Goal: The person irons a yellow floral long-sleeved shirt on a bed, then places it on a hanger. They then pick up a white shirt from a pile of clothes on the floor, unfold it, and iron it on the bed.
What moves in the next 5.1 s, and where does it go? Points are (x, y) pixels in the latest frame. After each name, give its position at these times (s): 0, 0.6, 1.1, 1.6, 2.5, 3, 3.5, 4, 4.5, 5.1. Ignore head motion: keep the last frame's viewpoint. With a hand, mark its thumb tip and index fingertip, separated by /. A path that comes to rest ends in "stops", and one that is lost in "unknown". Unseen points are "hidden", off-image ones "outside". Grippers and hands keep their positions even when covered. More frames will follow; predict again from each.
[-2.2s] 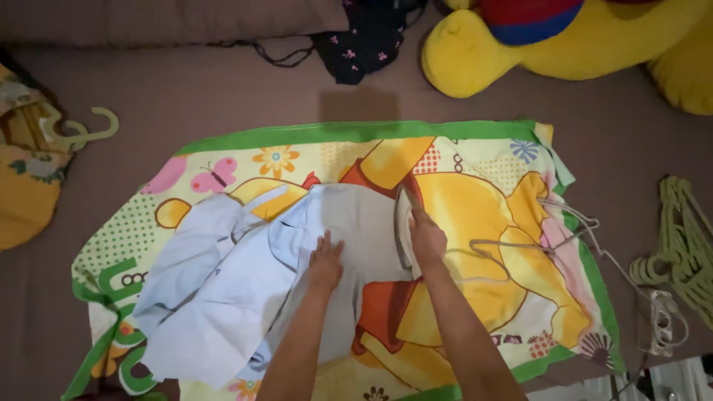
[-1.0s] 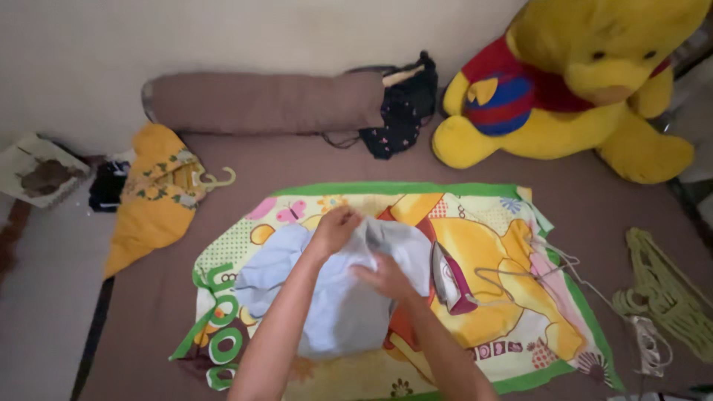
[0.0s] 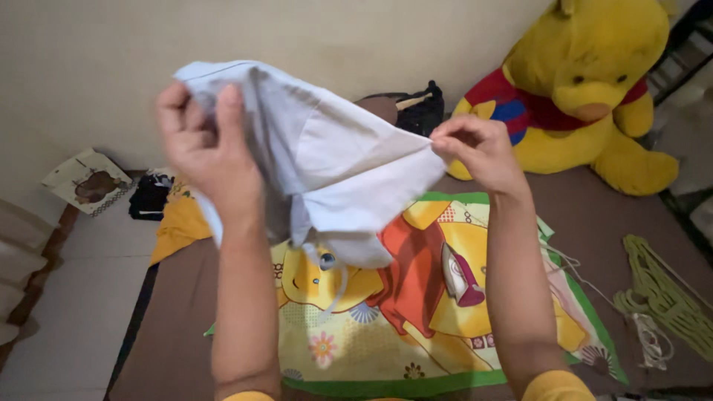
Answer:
pale blue-white shirt: (310, 162) (350, 254) (343, 273) (335, 284) (338, 278) stops
magenta and white iron: (461, 276) (461, 276) (461, 276) (461, 276) (458, 271) (441, 262) (405, 258) (404, 265) (404, 275) (415, 270)
left hand: (230, 92)/(199, 85) (359, 186)/(350, 181) (387, 225)/(381, 215) (405, 297)/(406, 289) (396, 292)/(397, 280) (379, 285)/(374, 265) (374, 303)/(374, 281) (373, 303)/(374, 282) (373, 298)/(372, 278) (370, 298)/(370, 280)
right hand: (440, 142)/(441, 136) (447, 243)/(439, 239) (441, 250)/(438, 248) (426, 255)/(424, 250) (450, 262)/(450, 256) (441, 254)/(444, 247) (402, 244)/(405, 235) (401, 255)/(404, 248) (401, 267)/(403, 260) (413, 261)/(415, 253)

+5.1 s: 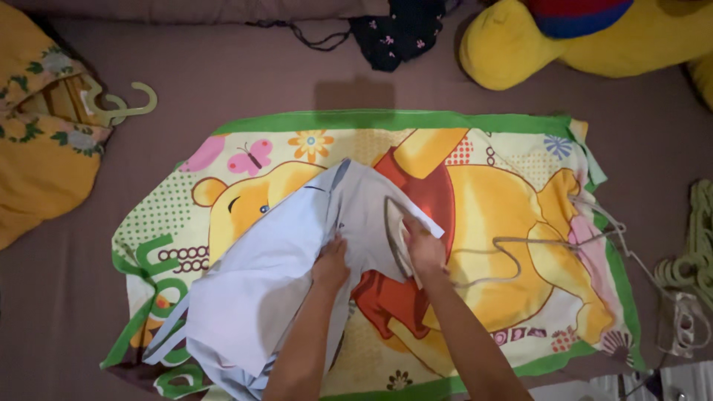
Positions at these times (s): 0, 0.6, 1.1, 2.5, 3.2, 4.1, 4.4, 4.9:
pale blue-white shirt: (292, 276) (292, 276) (292, 276) (292, 276) (284, 291) (293, 365) (340, 338) (403, 398)
magenta and white iron: (407, 239) (414, 233) (404, 251) (419, 217) (468, 254) (484, 271) stops
left hand: (344, 265)/(344, 239) (345, 265)/(344, 238) (349, 264)/(345, 235) (374, 273)/(371, 252) (363, 253)/(359, 248) (344, 286)/(326, 252) (340, 276)/(327, 245) (259, 251)/(254, 235)
right hand: (404, 230)/(408, 216) (412, 224)/(416, 209) (402, 245)/(405, 228) (418, 211)/(421, 196) (467, 247)/(472, 229) (395, 259)/(384, 238) (440, 276)/(382, 228) outside

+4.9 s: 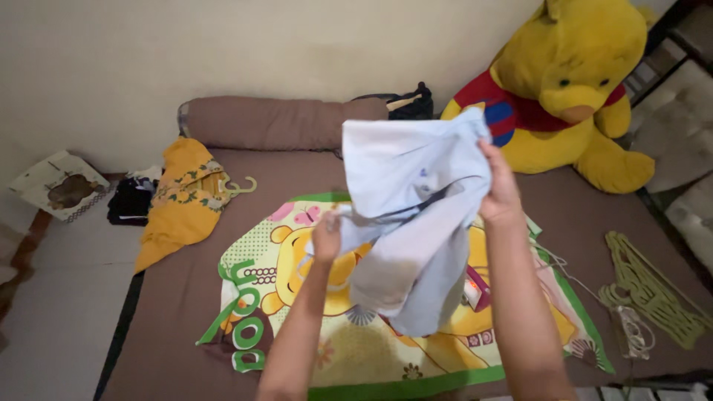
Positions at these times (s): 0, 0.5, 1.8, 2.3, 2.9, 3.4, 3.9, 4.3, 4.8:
pale blue-white shirt: (412, 217) (442, 228) (483, 230) (452, 249) (421, 244) (405, 256) (388, 255) (392, 267) (404, 262)
left hand: (339, 218)/(335, 214) (371, 273)/(370, 273) (390, 276)/(382, 272) (346, 235)/(339, 230) (349, 215)/(328, 199) (369, 221)/(358, 208) (373, 215)/(346, 206) (416, 260)/(415, 257) (447, 256)/(454, 258)
right hand: (482, 142)/(461, 136) (514, 145)/(490, 134) (568, 158)/(542, 143) (539, 173)/(525, 170) (495, 198)/(492, 193) (442, 231)/(451, 212) (406, 269)/(406, 259) (433, 279)/(441, 264) (479, 275)/(471, 278)

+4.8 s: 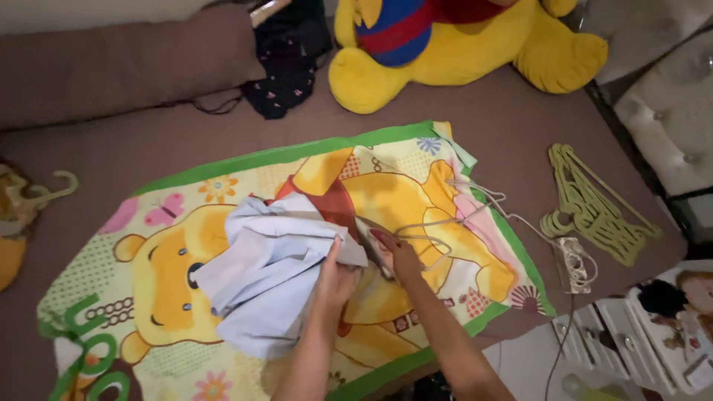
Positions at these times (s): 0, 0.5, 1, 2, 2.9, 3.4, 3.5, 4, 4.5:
pale blue-white shirt: (276, 270) (303, 257) (303, 256) (119, 309) (197, 304) (196, 342) (204, 334) (282, 265) (317, 251)
magenta and white iron: (379, 250) (424, 233) (433, 242) stops
left hand: (335, 241)/(347, 237) (354, 223)/(367, 217) (288, 216)/(306, 200) outside outside (115, 299)/(153, 264) (141, 281)/(161, 257) (201, 308)/(222, 293) (225, 296)/(230, 285)
right hand: (387, 240)/(381, 241) (433, 241)/(429, 224) (355, 259)/(357, 243) (262, 260)/(265, 247) (351, 198)/(347, 189) (220, 299)/(213, 264) (211, 291)/(201, 273) (240, 221)/(232, 218) (300, 163)/(299, 163)

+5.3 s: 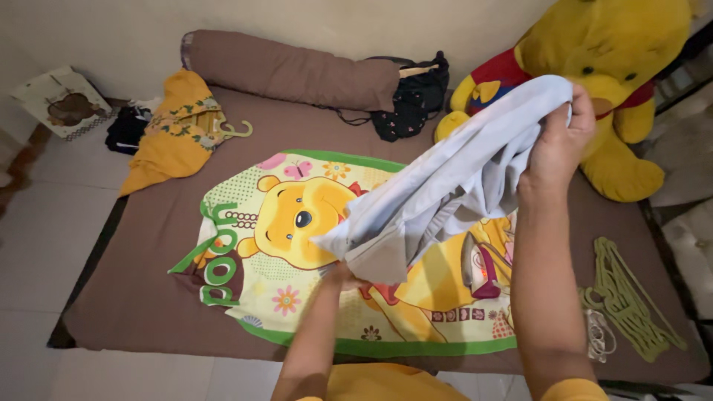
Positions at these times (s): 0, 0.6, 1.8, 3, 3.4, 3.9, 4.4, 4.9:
pale blue-white shirt: (448, 184) (409, 190) (360, 204) (350, 191) (331, 186) (341, 208) stops
left hand: (378, 274)/(385, 259) (273, 162)/(272, 160) (266, 262)/(253, 263) (269, 253)/(261, 252) (239, 248)/(231, 246) (309, 255)/(309, 242) (365, 289)/(369, 267) (357, 279)/(368, 267)
right hand: (556, 89)/(551, 93) (523, 133)/(521, 131) (460, 245)/(459, 242) (272, 181)/(261, 177) (256, 171)/(257, 163) (310, 224)/(306, 216) (398, 252)/(408, 230) (445, 280)/(434, 264)

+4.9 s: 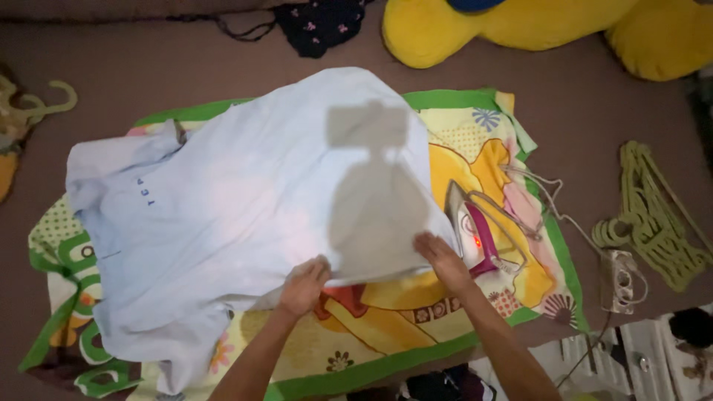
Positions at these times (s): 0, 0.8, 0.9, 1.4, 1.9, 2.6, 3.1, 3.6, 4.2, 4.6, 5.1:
pale blue-white shirt: (267, 212) (278, 199) (281, 198) (293, 198) (277, 193) (280, 199) (280, 194) (292, 190) (304, 205) stops
magenta and white iron: (471, 231) (490, 200) (496, 191) (514, 187) (514, 187) (514, 187) (514, 187) (514, 187) (514, 187) (514, 187) (503, 184)
left hand: (319, 286)/(329, 267) (414, 274)/(417, 252) (425, 272)/(429, 255) (442, 258)/(438, 247) (406, 226)/(399, 216) (444, 265)/(442, 248) (454, 261)/(455, 250) (467, 252)/(468, 233) (365, 292)/(377, 266) (342, 293)/(370, 268) (338, 258)/(332, 239)
right hand: (432, 257)/(415, 242) (495, 206)/(503, 188) (508, 195)/(509, 179) (438, 193)/(439, 191) (430, 183)/(433, 197) (461, 208)/(461, 197) (421, 143)/(424, 143) (442, 126)/(447, 115) (432, 271)/(420, 244) (454, 269)/(434, 246) (500, 174)/(498, 161)

